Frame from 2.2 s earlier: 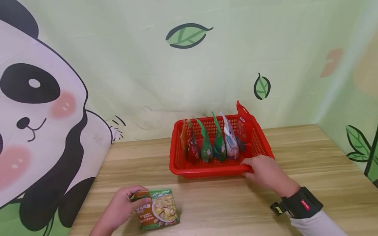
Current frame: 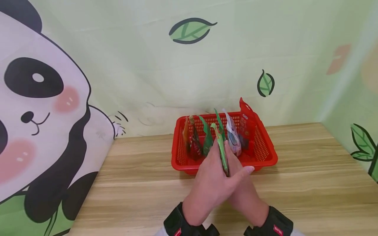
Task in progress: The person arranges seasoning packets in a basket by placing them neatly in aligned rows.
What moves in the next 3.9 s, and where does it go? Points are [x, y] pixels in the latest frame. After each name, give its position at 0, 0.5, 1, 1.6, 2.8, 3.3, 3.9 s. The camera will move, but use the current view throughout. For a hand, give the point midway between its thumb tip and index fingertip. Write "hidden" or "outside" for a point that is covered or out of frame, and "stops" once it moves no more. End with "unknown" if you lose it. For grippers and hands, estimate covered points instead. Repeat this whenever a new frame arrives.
green and orange seasoning packet: [221, 151] [215, 145] [192, 151] [172, 131] [182, 129] [183, 133] hidden
left hand: [229, 145] [217, 143] [190, 143] [171, 125] [180, 123] [180, 127] unknown

